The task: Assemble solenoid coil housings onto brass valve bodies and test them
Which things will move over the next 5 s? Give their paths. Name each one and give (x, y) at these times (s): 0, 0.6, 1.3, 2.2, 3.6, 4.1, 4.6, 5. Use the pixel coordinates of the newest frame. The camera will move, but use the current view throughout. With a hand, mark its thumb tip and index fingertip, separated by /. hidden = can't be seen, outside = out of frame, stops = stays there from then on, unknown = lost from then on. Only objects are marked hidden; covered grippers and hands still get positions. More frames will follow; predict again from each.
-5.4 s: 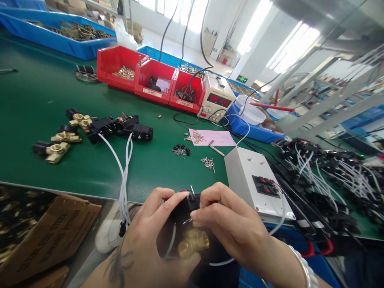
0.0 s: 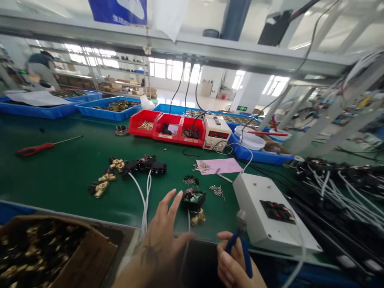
black actuator housing with brass valve and white cable: (194, 204) (196, 206) (195, 214) (193, 213) (196, 214) (197, 213) (196, 210) (194, 210)
blue-handled cutting pliers: (241, 238) (228, 236) (208, 225) (246, 206) (207, 218) (213, 216) (208, 225) (204, 225)
left hand: (189, 229)/(183, 195) (189, 218)/(193, 191) (194, 230)/(193, 198) (191, 229)/(190, 198) (195, 229)/(187, 219) (194, 229)/(190, 216) (195, 225)/(191, 214) (194, 225)/(190, 216)
right hand: (225, 247)/(217, 238) (215, 251)/(211, 236) (226, 223)/(214, 213) (227, 211)/(222, 207) (226, 216)/(218, 214) (209, 222)/(196, 207) (214, 236)/(189, 208) (210, 228)/(197, 205)

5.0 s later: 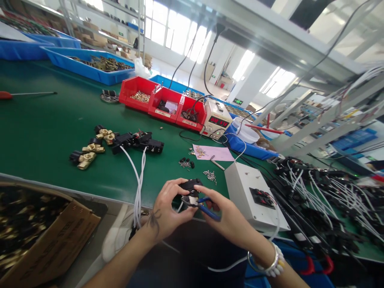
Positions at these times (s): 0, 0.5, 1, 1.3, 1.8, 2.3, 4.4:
black actuator housing with brass valve and white cable: (190, 191) (193, 195) (193, 192) (192, 182) (189, 179) (189, 179) (209, 194)
blue-handled cutting pliers: (203, 206) (232, 196) (208, 200) (229, 190) (98, 159) (20, 139) (20, 139)
left hand: (192, 204)/(189, 196) (193, 206)/(189, 197) (193, 206)/(189, 199) (201, 194)/(197, 180) (111, 161)/(115, 170) unknown
right hand: (206, 208)/(196, 187) (226, 199)/(222, 193) (221, 204)/(215, 196) (217, 194)/(218, 183) (216, 204)/(221, 173) (249, 171)/(246, 167) (255, 157)/(250, 169)

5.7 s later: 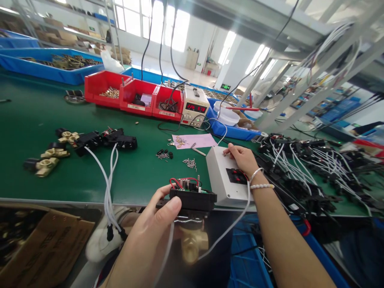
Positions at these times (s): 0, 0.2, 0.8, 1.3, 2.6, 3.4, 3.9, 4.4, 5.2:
black actuator housing with brass valve and white cable: (192, 213) (192, 212) (187, 205) (181, 204) (178, 204) hidden hidden (122, 202) (150, 221)
left hand: (178, 194)/(185, 193) (180, 193)/(185, 192) (172, 184)/(182, 176) (164, 188)/(187, 193) (153, 181)/(192, 196) unknown

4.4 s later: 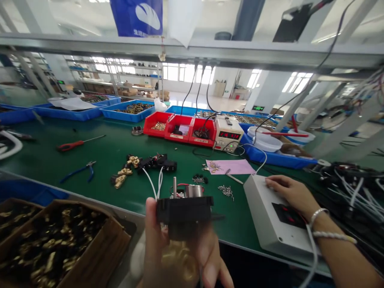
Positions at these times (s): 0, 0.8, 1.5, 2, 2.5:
black actuator housing with brass valve and white cable: (185, 222) (204, 244) hidden hidden hidden
left hand: (156, 195)/(223, 204) (166, 206)/(240, 230) unknown

